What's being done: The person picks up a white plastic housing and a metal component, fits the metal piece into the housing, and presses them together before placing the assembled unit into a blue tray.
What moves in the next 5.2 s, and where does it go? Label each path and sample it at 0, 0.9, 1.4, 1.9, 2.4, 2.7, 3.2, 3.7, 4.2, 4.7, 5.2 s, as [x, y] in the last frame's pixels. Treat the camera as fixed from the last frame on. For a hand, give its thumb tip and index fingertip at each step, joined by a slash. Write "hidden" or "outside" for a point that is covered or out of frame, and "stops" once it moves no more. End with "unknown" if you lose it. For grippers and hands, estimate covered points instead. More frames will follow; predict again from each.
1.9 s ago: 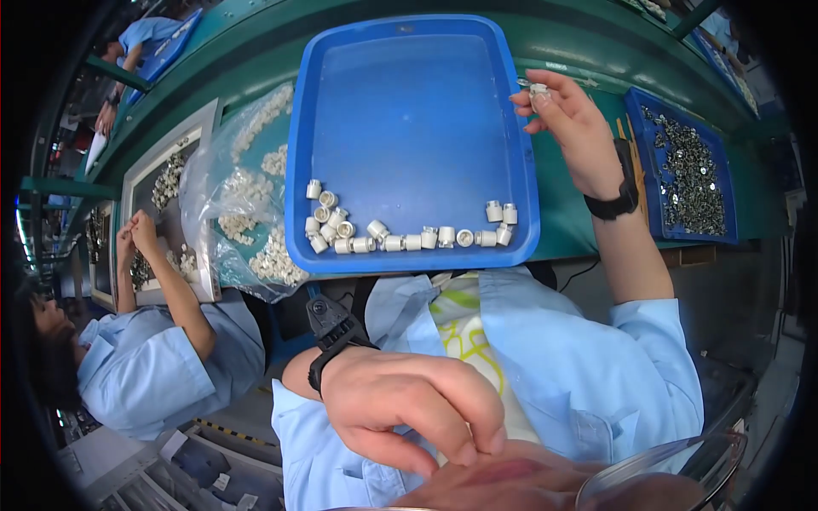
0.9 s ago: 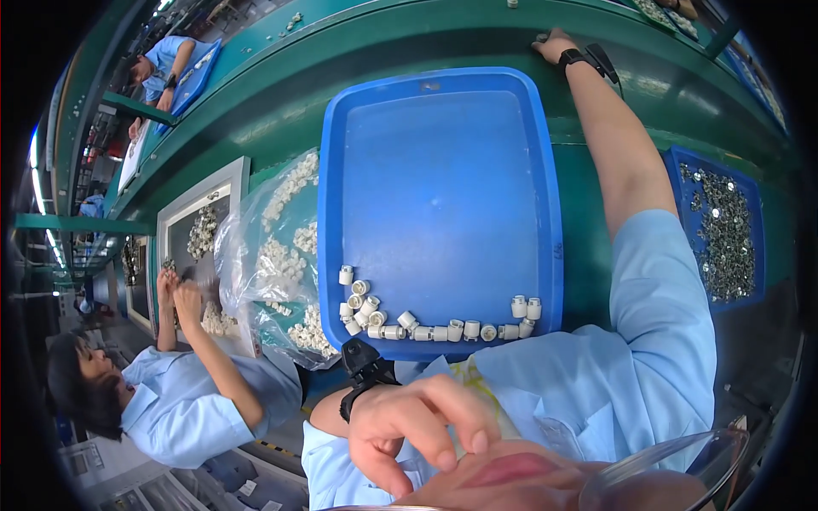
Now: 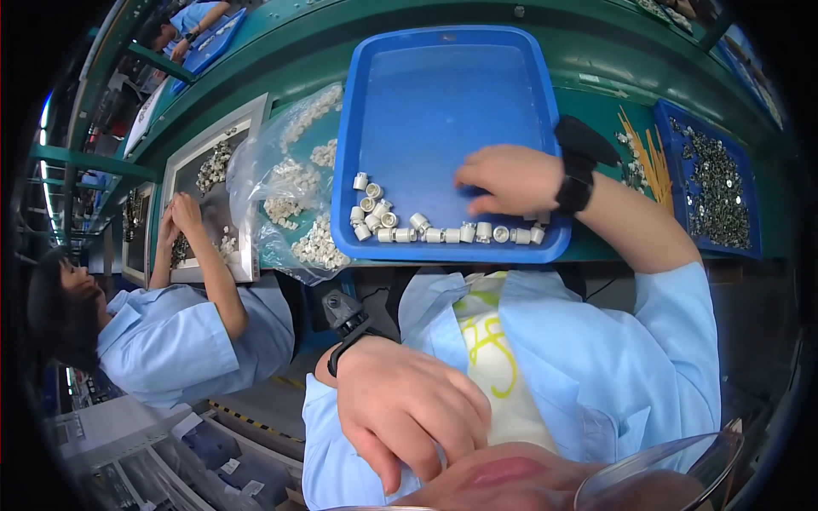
white plastic housing: [419, 222] [446, 200] [461, 188] [460, 180] [460, 181] [463, 183] [462, 186] [479, 206] [486, 214] [481, 224] [477, 230]
small metal component: hidden hidden hidden hidden hidden hidden [593, 152] [519, 202] [529, 207] [510, 220] [506, 219]
left hand: [389, 482]/[437, 470] [458, 182]/[464, 165] [446, 178]/[456, 169] [451, 180]/[456, 166] [452, 180]/[458, 169] [458, 186]/[461, 173] [453, 189]/[462, 175] [476, 213]/[483, 183] [484, 223]/[488, 192] [486, 222]/[495, 210] [497, 224]/[507, 217]
right hand: [479, 207]/[464, 184] [473, 212]/[466, 186] [632, 160]/[636, 146] [631, 153]/[629, 143] [642, 138]/[639, 130] [642, 137]/[638, 132] [600, 160]/[585, 142] [524, 209]/[505, 187] [539, 208]/[514, 193] [512, 231]/[506, 206] [518, 228]/[509, 209]

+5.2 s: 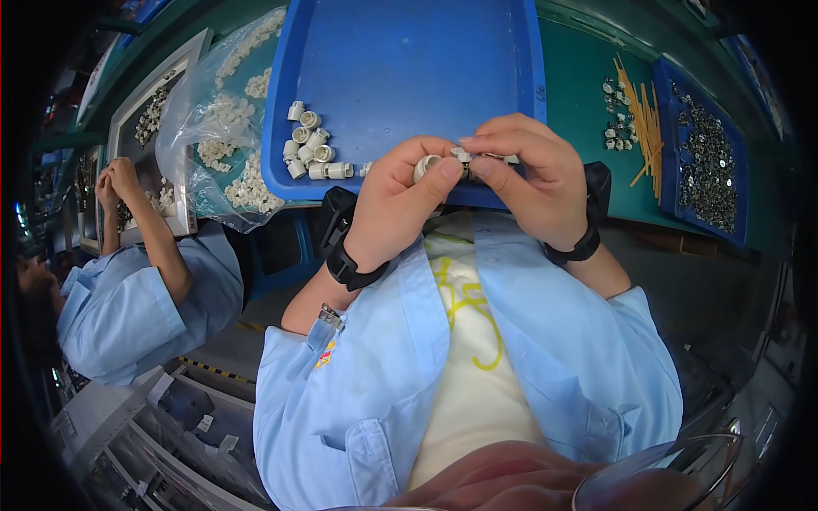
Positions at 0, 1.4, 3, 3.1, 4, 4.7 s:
white plastic housing: [428, 167] [439, 182] [444, 183] [445, 183] [445, 188] [446, 192]
small metal component: [463, 156] [482, 178] [469, 184] [470, 184] [471, 187] [470, 192]
left hand: [451, 161]/[466, 153] [469, 190]/[469, 177] [447, 195]/[448, 163] [447, 195]/[448, 163] [449, 207]/[450, 174] [451, 215]/[452, 178]
right hand: [478, 168]/[467, 144] [484, 193]/[472, 174] [478, 195]/[477, 171] [479, 195]/[478, 172] [480, 202]/[479, 179] [481, 207]/[479, 183]

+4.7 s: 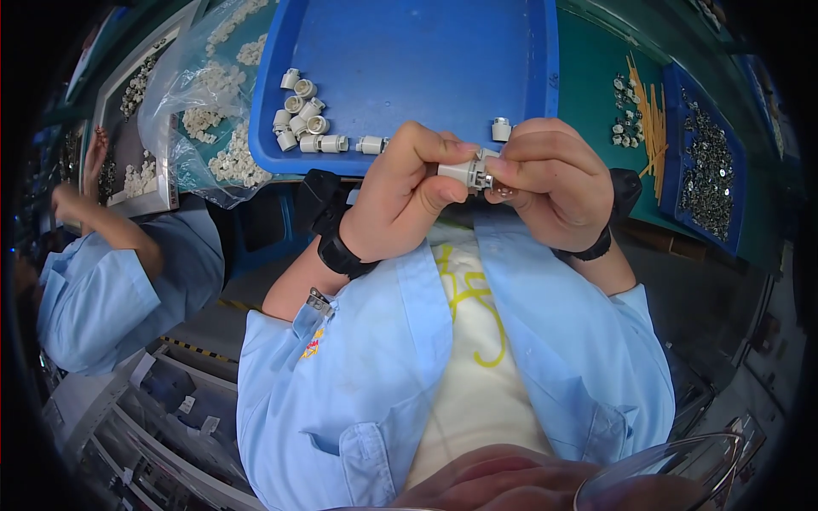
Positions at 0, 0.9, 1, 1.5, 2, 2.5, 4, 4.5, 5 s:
white plastic housing: [456, 174] [454, 177] [454, 178] [451, 175] [444, 157] [456, 181] outside outside hidden
small metal component: [482, 175] [477, 182] [477, 182] [474, 176] [468, 158] [476, 187] outside hidden hidden
left hand: [461, 198]/[463, 158] [456, 196]/[460, 161] [456, 197]/[460, 162] [466, 202]/[462, 161] [457, 181]/[451, 146] [465, 204]/[457, 165] [424, 124]/[416, 96] [350, 127]/[343, 112] [359, 125]/[359, 97]
right hand: [491, 192]/[494, 167] [484, 198]/[491, 177] [483, 197]/[491, 178] [481, 192]/[490, 174] [479, 187]/[482, 160] [488, 192]/[496, 179] outside outside [611, 81]/[613, 62]

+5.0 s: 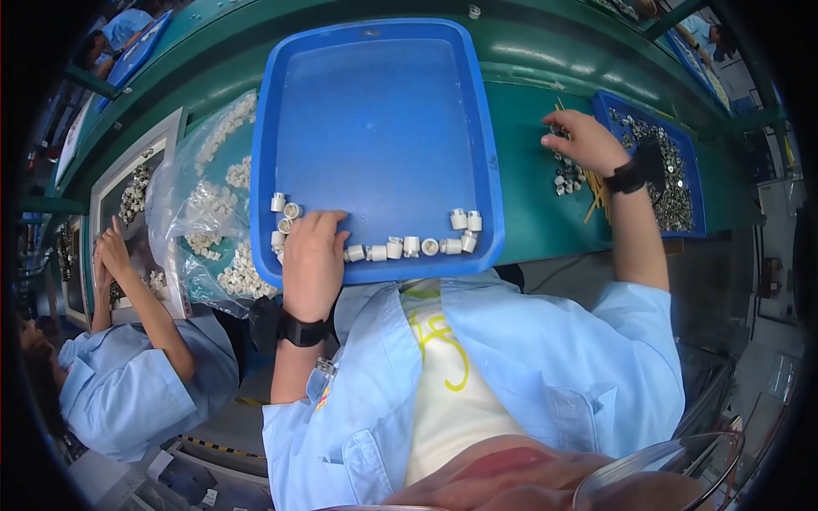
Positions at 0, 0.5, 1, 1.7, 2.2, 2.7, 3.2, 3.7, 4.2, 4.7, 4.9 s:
white plastic housing: hidden hidden hidden [350, 230] hidden hidden hidden hidden hidden [408, 232] [405, 229]
small metal component: hidden [547, 141] [551, 124] [544, 133] [539, 145] [526, 133] [526, 134] [526, 137] [514, 145] [430, 221] [430, 217]
left hand: [343, 236]/[339, 212] [325, 223]/[326, 201] [327, 204]/[329, 183] [373, 214]/[372, 209] [387, 221]/[386, 218] [402, 224]/[401, 220] [399, 227]/[400, 225] [395, 225]/[394, 223] [414, 224]/[413, 221] [429, 225]/[432, 212] [427, 228]/[425, 209]
right hand: [545, 137]/[543, 117] [547, 143]/[552, 132] [548, 124]/[549, 114] [542, 129]/[540, 123] [541, 136]/[539, 131] [532, 134]/[526, 127] [535, 140]/[527, 131] [534, 140]/[530, 134] [519, 155]/[509, 140] [448, 231]/[434, 207] [455, 227]/[446, 205]

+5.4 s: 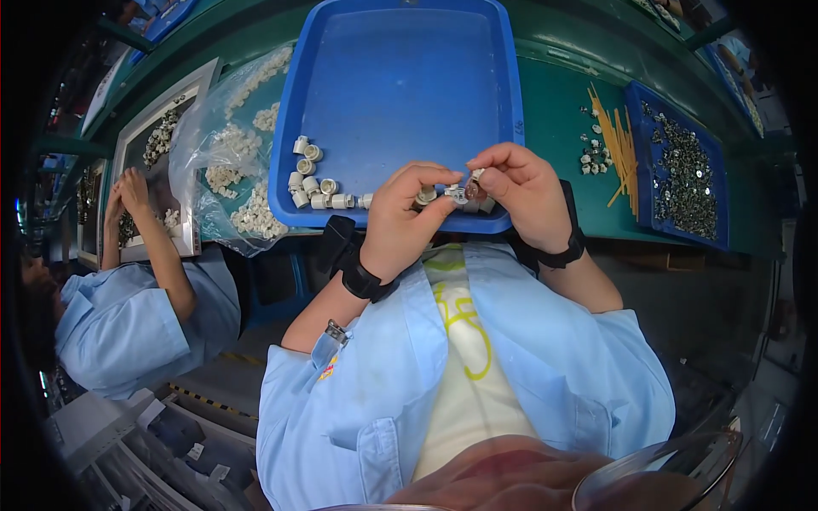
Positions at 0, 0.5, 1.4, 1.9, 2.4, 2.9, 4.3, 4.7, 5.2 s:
white plastic housing: [424, 195] [417, 192] [422, 206] [425, 214] [430, 198] [418, 207] [412, 194] [413, 197] [414, 202]
small metal component: [455, 194] [441, 178] [454, 212] [453, 205] [479, 178] [455, 203] [442, 189] stops
small metal component: [477, 180] [540, 115] hidden hidden hidden hidden hidden hidden hidden
left hand: [451, 199]/[451, 179] [449, 193]/[448, 167] [453, 218]/[458, 208] [451, 221]/[453, 212] [451, 211]/[450, 172] [451, 217]/[454, 187] [432, 191]/[437, 172] [434, 194]/[439, 177] [438, 203]/[439, 184]
right hand: [479, 182]/[469, 164] [550, 124]/[548, 110] [468, 226]/[459, 202] [469, 218]/[465, 199] [484, 193]/[486, 175] [465, 212]/[461, 196] [461, 202]/[459, 190] [459, 202]/[464, 193] [461, 199]/[458, 181]

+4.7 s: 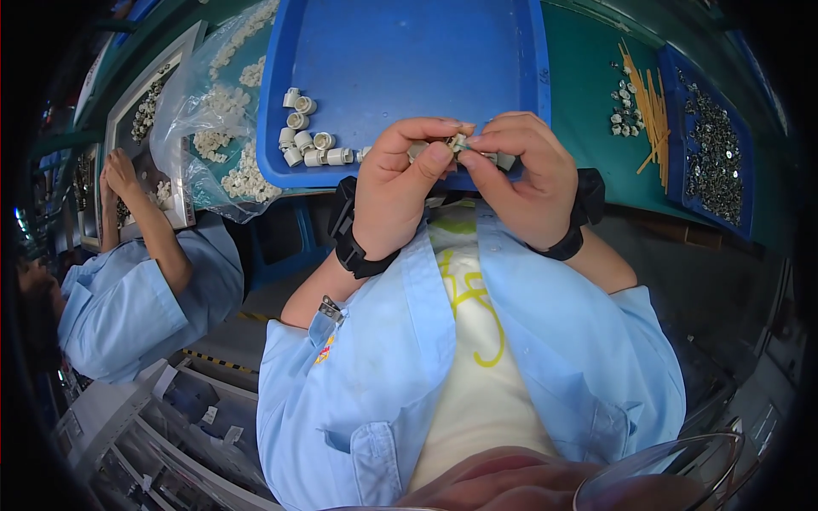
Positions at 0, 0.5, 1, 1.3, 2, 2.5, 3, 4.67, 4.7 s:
white plastic housing: [418, 152] [419, 158] [431, 144] [454, 150] [451, 159] [450, 159] [452, 163] [448, 194] [451, 195]
small metal component: [458, 143] [461, 142] [488, 140] [496, 133] [470, 159] [468, 155] [469, 163] [456, 201] [456, 200]
left hand: [444, 149]/[450, 128] [449, 159]/[449, 137] [448, 156]/[436, 108] [458, 163]/[439, 104] [444, 155]/[455, 134] [441, 151]/[453, 133] [442, 159]/[446, 146] [444, 167]/[442, 159] [449, 168]/[446, 160]
right hand: [473, 159]/[480, 148] [475, 155]/[472, 134] [490, 157]/[488, 127] [502, 148]/[497, 120] [496, 163]/[471, 151] [488, 167]/[475, 143] [486, 177]/[485, 156] [468, 207]/[462, 183] [466, 206]/[461, 183]

